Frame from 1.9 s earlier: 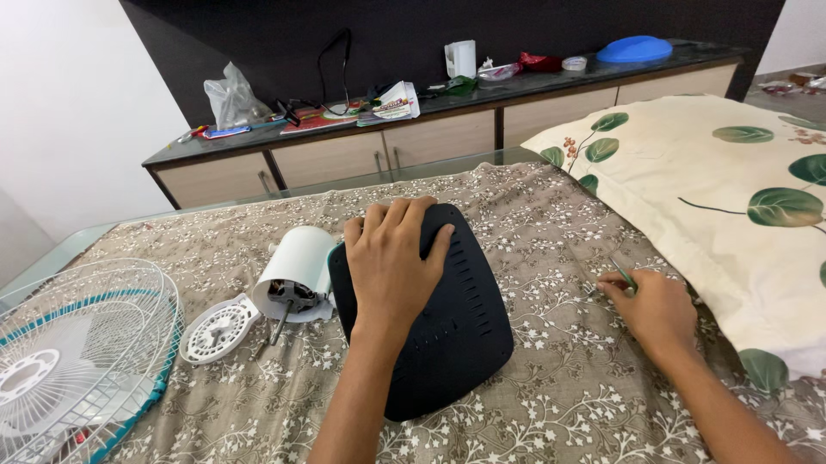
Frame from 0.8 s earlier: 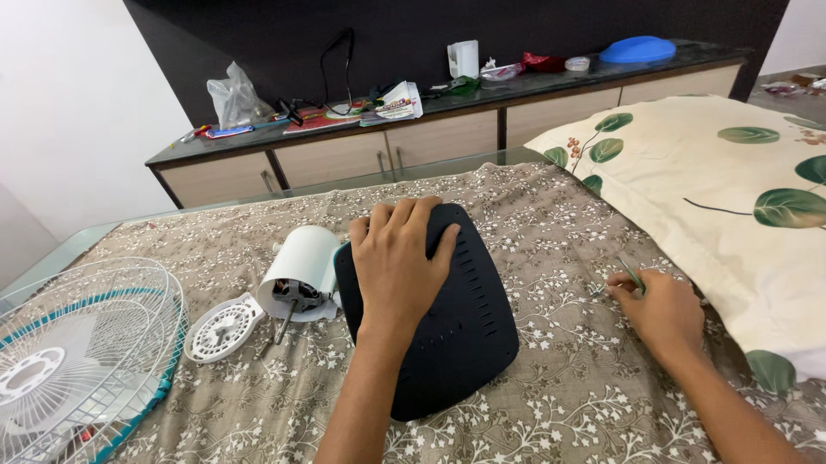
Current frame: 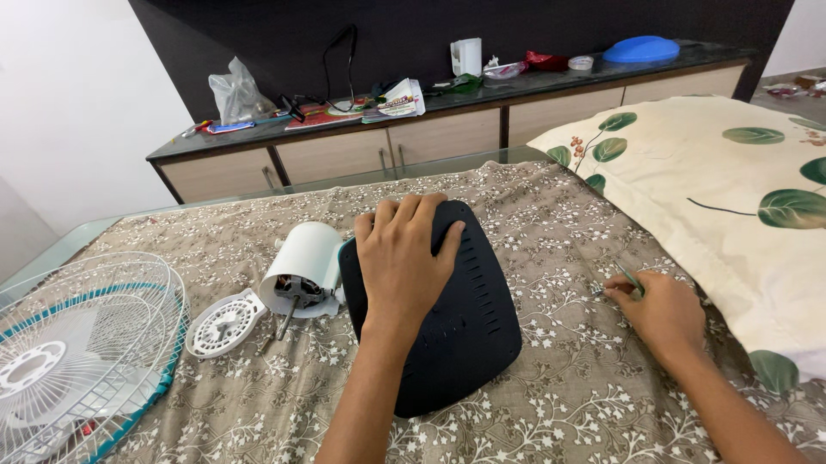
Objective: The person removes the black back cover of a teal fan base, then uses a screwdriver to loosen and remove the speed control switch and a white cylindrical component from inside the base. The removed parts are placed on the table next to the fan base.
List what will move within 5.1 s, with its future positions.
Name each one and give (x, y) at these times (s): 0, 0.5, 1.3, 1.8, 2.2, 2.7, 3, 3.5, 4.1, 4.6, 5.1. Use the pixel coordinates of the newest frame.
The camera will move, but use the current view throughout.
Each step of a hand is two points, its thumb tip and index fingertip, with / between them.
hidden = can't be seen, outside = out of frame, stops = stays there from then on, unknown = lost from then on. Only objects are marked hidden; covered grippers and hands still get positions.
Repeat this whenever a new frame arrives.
black back cover: (439, 313) (439, 315) (443, 325) (426, 318) (425, 315) (423, 311) (422, 309) (426, 309) (429, 310) (421, 315) (421, 314)
teal fan base: (341, 253) (339, 254) (333, 265) (330, 272) (333, 266) (332, 260) (335, 253) (340, 262) (341, 267) (326, 268) (328, 268)
left hand: (458, 224)/(437, 199) (456, 227)/(437, 203) (405, 248)/(385, 192) (342, 326)/(332, 310) (346, 333)/(349, 337) (344, 332)/(347, 335) (342, 329)/(341, 323) (349, 333)/(348, 329) (351, 333)/(367, 367) (417, 364)/(324, 312) (415, 368)/(328, 311)
right hand: (609, 292)/(612, 284) (607, 288)/(618, 275) (547, 340)/(550, 330) (506, 328)/(507, 307) (508, 321)/(511, 313) (507, 332)/(510, 310) (503, 343)/(505, 316) (504, 341)/(511, 313) (492, 343)/(513, 315) (482, 350)/(507, 316) (500, 334)/(507, 315)

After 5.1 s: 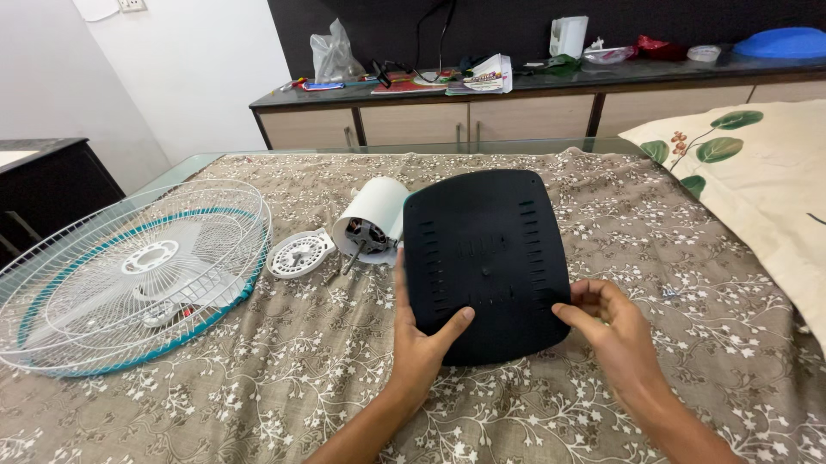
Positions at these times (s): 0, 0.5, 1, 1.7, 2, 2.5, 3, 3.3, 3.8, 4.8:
black back cover: (485, 267) (493, 266) (493, 268) (594, 210) (653, 198) (712, 191) (658, 211) (665, 224) (647, 245) (638, 244)
teal fan base: (405, 211) (408, 224) (409, 217) (470, 266) (482, 262) stops
left hand: (470, 316)/(398, 250) (474, 312)/(398, 247) (473, 316)/(397, 248) (448, 292)/(397, 248) (449, 293)/(399, 248) (448, 292)/(399, 248) (448, 293)/(402, 250) (448, 295)/(403, 249) (449, 295)/(402, 248) (456, 320)/(402, 249)
right hand: (559, 307)/(569, 293) (554, 297)/(574, 295) (553, 318)/(584, 301) (659, 264)/(658, 251) (713, 255)/(714, 244) (742, 254)/(755, 236) (718, 262)/(727, 252) (721, 268)/(706, 255) (694, 292)/(698, 267) (688, 278)/(675, 247)

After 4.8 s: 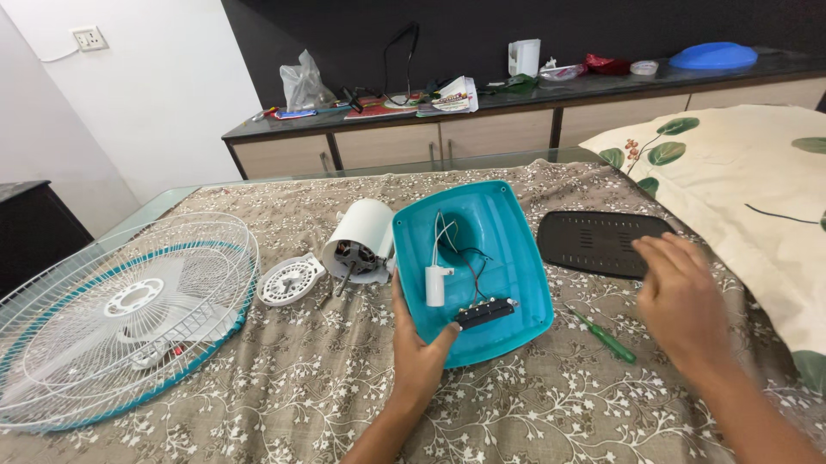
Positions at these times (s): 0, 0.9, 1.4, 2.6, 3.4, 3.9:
green-handled screwdriver: (604, 336) (587, 287) (540, 295) (538, 309) stops
left hand: (454, 328)/(397, 266) (456, 313)/(414, 269) (460, 314)/(447, 302) (464, 309)/(452, 310) (466, 310)/(452, 308) (464, 309)/(452, 302)
right hand: (653, 270)/(639, 244) (587, 295)/(599, 286) (537, 301)/(536, 278) (536, 313)/(533, 301) (536, 310)/(535, 302) (543, 314)/(534, 304)

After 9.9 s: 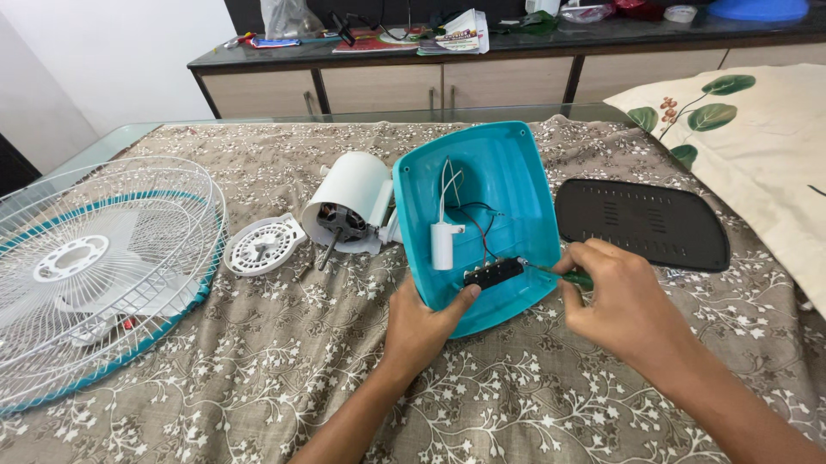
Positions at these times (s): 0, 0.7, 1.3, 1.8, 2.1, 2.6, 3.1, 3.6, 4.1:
right hand: (558, 287)/(559, 270) (562, 278)/(578, 271) (562, 290)/(566, 270) (564, 271)/(578, 269) (556, 281)/(579, 273) (560, 287)/(577, 273) (568, 265)/(578, 274) (560, 280)/(576, 268) (558, 285)/(571, 267)

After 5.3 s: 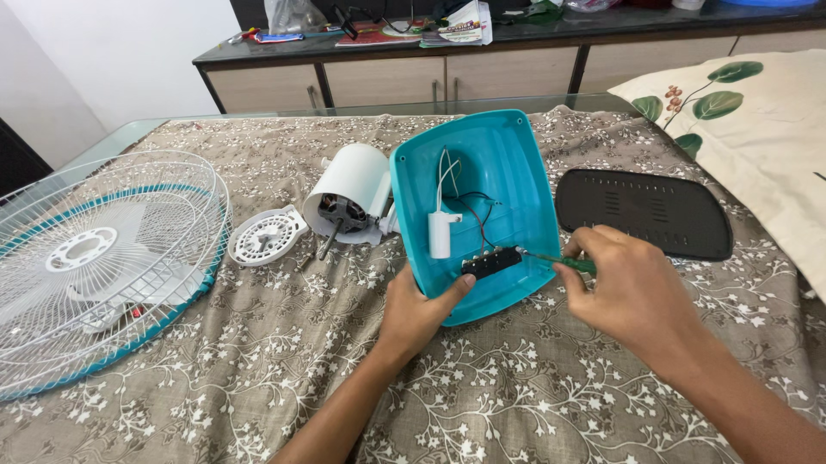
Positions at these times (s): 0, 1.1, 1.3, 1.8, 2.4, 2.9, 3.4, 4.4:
left hand: (468, 281)/(450, 264) (278, 229)/(275, 210) (370, 233)/(339, 205) (462, 287)/(445, 263) (464, 288)/(446, 271) stops
right hand: (557, 274)/(575, 264) (562, 260)/(572, 257) (561, 265)/(574, 258) (556, 273)/(564, 258) (565, 267)/(579, 260) (563, 276)/(573, 263) (573, 263)/(585, 266) (551, 273)/(570, 241)

